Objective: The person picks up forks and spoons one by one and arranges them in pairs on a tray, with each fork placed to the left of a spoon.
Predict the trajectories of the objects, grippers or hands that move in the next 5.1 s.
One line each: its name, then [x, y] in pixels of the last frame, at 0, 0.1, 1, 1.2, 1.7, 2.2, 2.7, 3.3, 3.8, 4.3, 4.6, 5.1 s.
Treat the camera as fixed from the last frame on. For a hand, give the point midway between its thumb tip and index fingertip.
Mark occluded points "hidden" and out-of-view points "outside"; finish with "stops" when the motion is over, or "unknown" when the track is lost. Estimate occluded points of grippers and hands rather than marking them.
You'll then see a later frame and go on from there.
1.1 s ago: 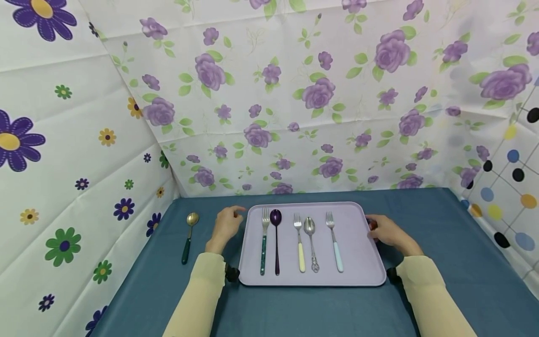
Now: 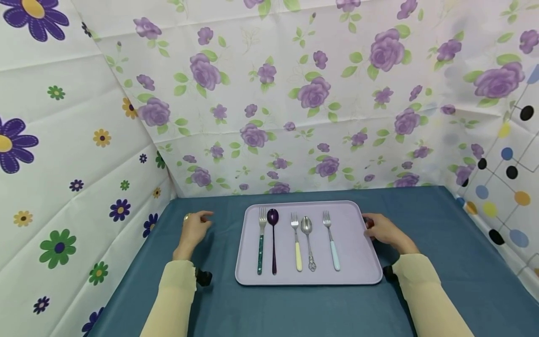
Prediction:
gold spoon with dark green handle: hidden hidden [185, 237] [185, 237] [185, 237] [185, 237] [196, 236] [213, 231] [217, 229] [218, 227] [219, 226] [227, 222]
left hand: [211, 216] [208, 217] [190, 227] [189, 228] [187, 232] [190, 232] [204, 230] [217, 226] [220, 223] [220, 222] [222, 220] [229, 218]

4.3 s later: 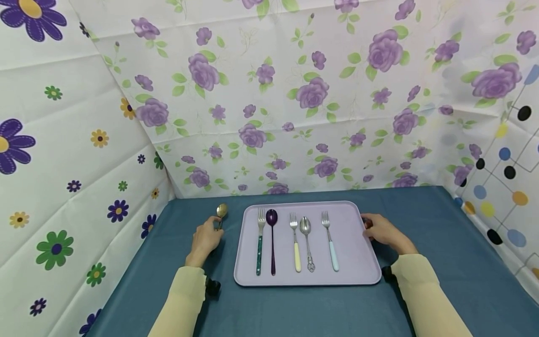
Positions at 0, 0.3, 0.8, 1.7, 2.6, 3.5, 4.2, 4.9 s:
gold spoon with dark green handle: [216, 227] [218, 227] [225, 223] [240, 221] [259, 221] [274, 219] [286, 219] [299, 219]
left hand: [218, 222] [221, 221] [227, 218] [243, 216] [260, 216] [275, 214] [287, 215] [300, 215]

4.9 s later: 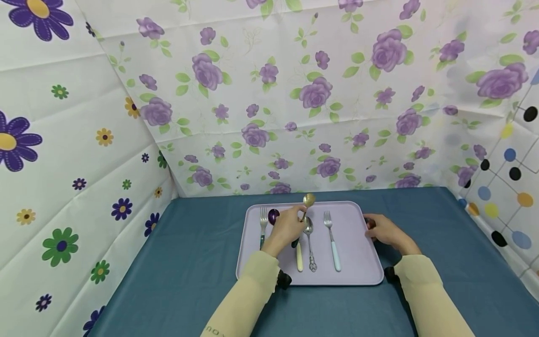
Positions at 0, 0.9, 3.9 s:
gold spoon with dark green handle: [302, 219] [326, 229] hidden
left hand: [302, 215] [326, 225] unknown

